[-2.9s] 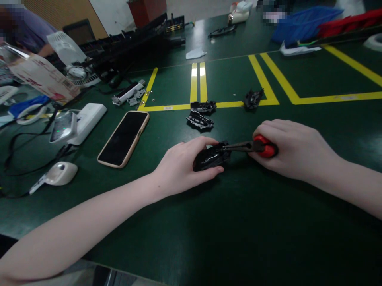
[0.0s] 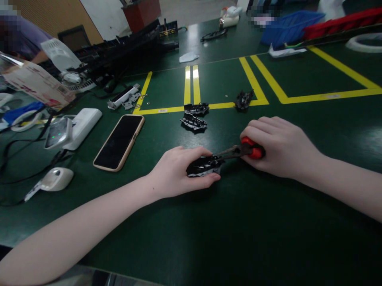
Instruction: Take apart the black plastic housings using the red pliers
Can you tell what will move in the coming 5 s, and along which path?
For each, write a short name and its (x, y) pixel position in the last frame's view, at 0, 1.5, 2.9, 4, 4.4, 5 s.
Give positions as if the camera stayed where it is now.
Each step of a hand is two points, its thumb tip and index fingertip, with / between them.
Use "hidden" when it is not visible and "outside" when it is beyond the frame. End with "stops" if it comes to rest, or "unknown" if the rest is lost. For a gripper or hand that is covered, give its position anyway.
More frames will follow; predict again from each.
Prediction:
left hand: (218, 177)/(213, 160) (214, 173)/(215, 152) (219, 181)/(215, 162) (217, 181)/(218, 157) (214, 175)/(218, 146) (210, 172)/(217, 137)
right hand: (241, 151)/(246, 144) (245, 148)/(249, 149) (245, 149)/(249, 148) (243, 153)/(244, 147) (242, 148)/(241, 140) (255, 150)/(257, 144)

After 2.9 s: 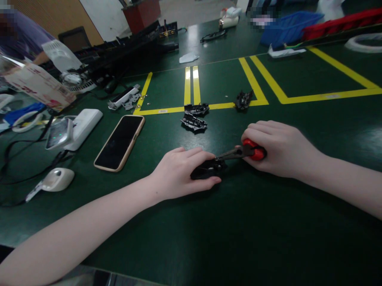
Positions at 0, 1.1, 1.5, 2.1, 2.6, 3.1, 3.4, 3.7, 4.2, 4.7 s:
red-handled pliers: (244, 151) (246, 154) (242, 149) (249, 149) (252, 149) (251, 144) (250, 147) (251, 148) (251, 147) (256, 141)
black plastic housing: (208, 168) (209, 169) (208, 165) (208, 163) (208, 163) (206, 159) (207, 160) (207, 161) (207, 159) (213, 154)
left hand: (220, 181)/(215, 162) (217, 180)/(218, 157) (215, 175)/(218, 146) (210, 172)/(217, 137) (213, 175)/(217, 139) (208, 165)/(214, 134) (205, 163)/(221, 136) (206, 165)/(223, 140) (206, 167)/(224, 147) (204, 163)/(221, 139)
right hand: (245, 149)/(249, 148) (243, 153)/(244, 147) (242, 148)/(241, 140) (255, 150)/(257, 144) (259, 150)/(265, 148) (257, 145)/(263, 142) (256, 147)/(259, 143) (259, 150)/(262, 146) (254, 150)/(258, 144) (257, 144)/(265, 141)

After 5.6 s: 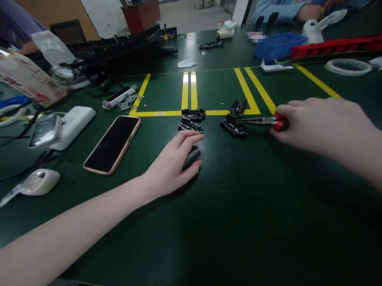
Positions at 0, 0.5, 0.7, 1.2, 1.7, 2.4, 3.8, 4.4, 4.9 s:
red-handled pliers: (273, 121) (237, 161) (231, 176) (229, 170) (247, 133) (237, 133) (267, 196) (267, 198) (263, 196)
black plastic housing: (190, 127) (191, 133) (191, 138) (194, 157) (194, 157) (196, 165) (219, 211) stops
left hand: (199, 160)/(207, 136) (192, 142)/(195, 119) (192, 146)/(195, 126) (202, 164)/(202, 145) (202, 165)/(201, 146) (199, 172)/(209, 168) (223, 223)/(226, 195) (228, 225)/(211, 191) (228, 224)/(210, 191)
right hand: (262, 129)/(281, 122) (233, 156)/(236, 147) (223, 171)/(221, 162) (228, 167)/(221, 160) (232, 141)/(235, 136) (224, 141)/(223, 128) (259, 205)/(258, 181) (257, 206)/(259, 185) (252, 206)/(257, 185)

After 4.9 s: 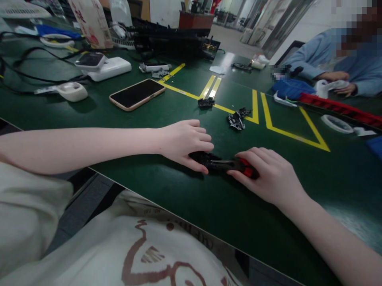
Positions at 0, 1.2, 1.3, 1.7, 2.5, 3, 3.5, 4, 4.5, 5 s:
red-handled pliers: (239, 166) (242, 163) (242, 163) (243, 162) (223, 140) (230, 141) (233, 141) (248, 122) (236, 136) (232, 140)
black plastic housing: (205, 160) (204, 151) (209, 154) (214, 154) (199, 134) (194, 136) (194, 132) stops
left hand: (207, 173)/(201, 152) (200, 167)/(220, 138) (208, 171)/(228, 142) (217, 167)/(216, 152) (206, 144)/(193, 135) (197, 146)/(191, 133) (193, 142)/(196, 128) (197, 136)/(197, 126) (199, 138)/(193, 127) (198, 140)/(188, 132)
right hand: (229, 170)/(238, 159) (234, 169)/(240, 162) (235, 167)/(240, 162) (233, 163)/(242, 160) (215, 143)/(225, 139) (225, 147)/(232, 134) (237, 151)/(243, 135) (251, 132)/(257, 120) (232, 144)/(242, 129) (229, 148)/(238, 131)

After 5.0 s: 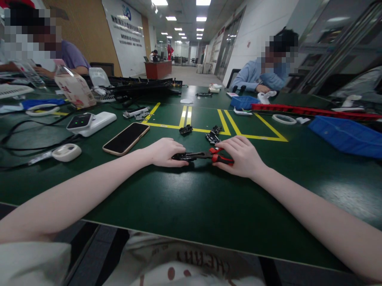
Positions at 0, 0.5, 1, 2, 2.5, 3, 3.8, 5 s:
left hand: (188, 163)/(178, 159) (188, 164)/(178, 159) (190, 166)/(179, 161) (190, 164)/(179, 158) (191, 163)/(180, 158) (190, 163)/(185, 153) (189, 163)/(188, 152) (191, 159)/(191, 148)

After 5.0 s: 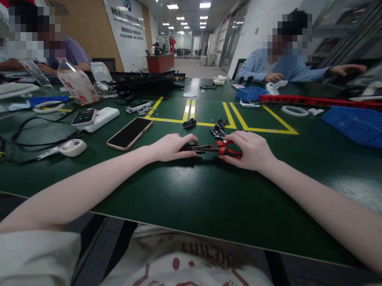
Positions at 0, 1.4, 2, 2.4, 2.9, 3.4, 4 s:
left hand: (195, 153)/(196, 142) (195, 157)/(196, 146) (195, 156)/(194, 148) stops

